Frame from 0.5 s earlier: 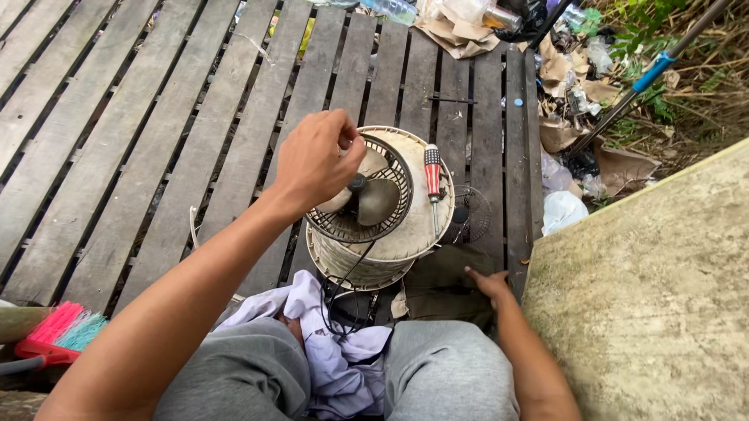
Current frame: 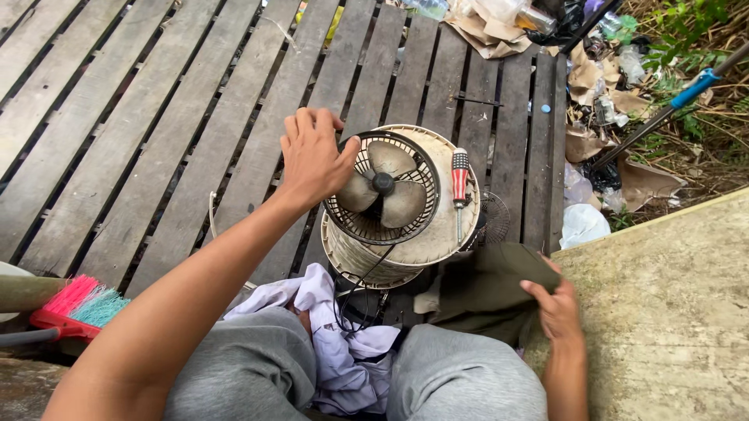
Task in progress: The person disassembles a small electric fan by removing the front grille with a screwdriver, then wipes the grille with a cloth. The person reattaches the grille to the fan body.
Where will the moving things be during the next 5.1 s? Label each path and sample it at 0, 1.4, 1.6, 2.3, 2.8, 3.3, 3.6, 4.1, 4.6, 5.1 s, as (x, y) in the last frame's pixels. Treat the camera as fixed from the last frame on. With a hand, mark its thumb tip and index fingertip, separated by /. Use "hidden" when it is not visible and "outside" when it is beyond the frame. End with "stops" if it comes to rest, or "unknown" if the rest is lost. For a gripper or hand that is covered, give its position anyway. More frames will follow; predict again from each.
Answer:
dark olive green cloth: (491, 292) (444, 257) (447, 259) (448, 259) (442, 258) (441, 259) (442, 259) (446, 250) (444, 249) (444, 243)
left hand: (354, 142)/(335, 126) (399, 224)/(389, 157) (404, 229)/(391, 159) (411, 226)/(386, 163) (406, 232)/(383, 163) (404, 229)/(379, 162) (405, 232)/(378, 165) (395, 232)/(382, 165) (393, 235)/(392, 165) (396, 237)/(391, 167)
right hand: (525, 285)/(526, 262) (432, 196)/(429, 180) (426, 204)/(416, 189) (443, 197)/(437, 185) (427, 196)/(419, 182) (426, 203)/(417, 192) (443, 193)/(441, 187) (457, 178)/(456, 165) (430, 191)/(425, 178) (430, 161)/(435, 151)

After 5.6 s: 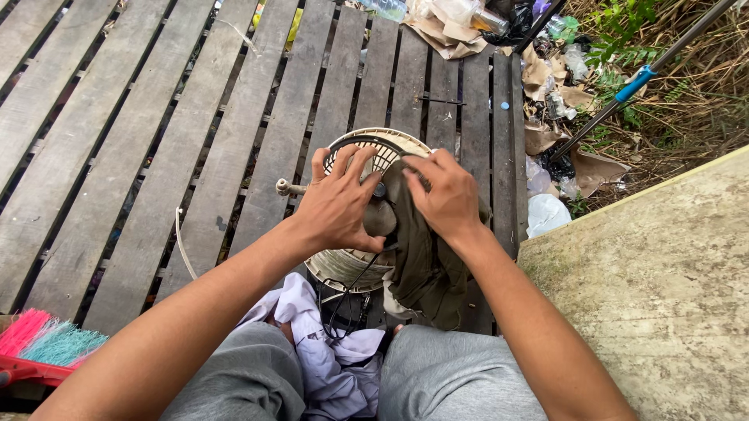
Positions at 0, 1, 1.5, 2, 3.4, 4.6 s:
dark olive green cloth: (427, 248) (429, 252) (439, 258) (426, 260) stops
left hand: (382, 247)/(371, 174) (388, 242)/(367, 178) (366, 198)/(368, 143) (363, 214)/(359, 171) (378, 222)/(354, 185) (383, 227)/(354, 183)
right hand: (411, 175)/(409, 160) (421, 192)/(418, 184) (430, 195)/(428, 178) (408, 205)/(413, 185) (408, 217)/(394, 201) (409, 206)/(406, 196)

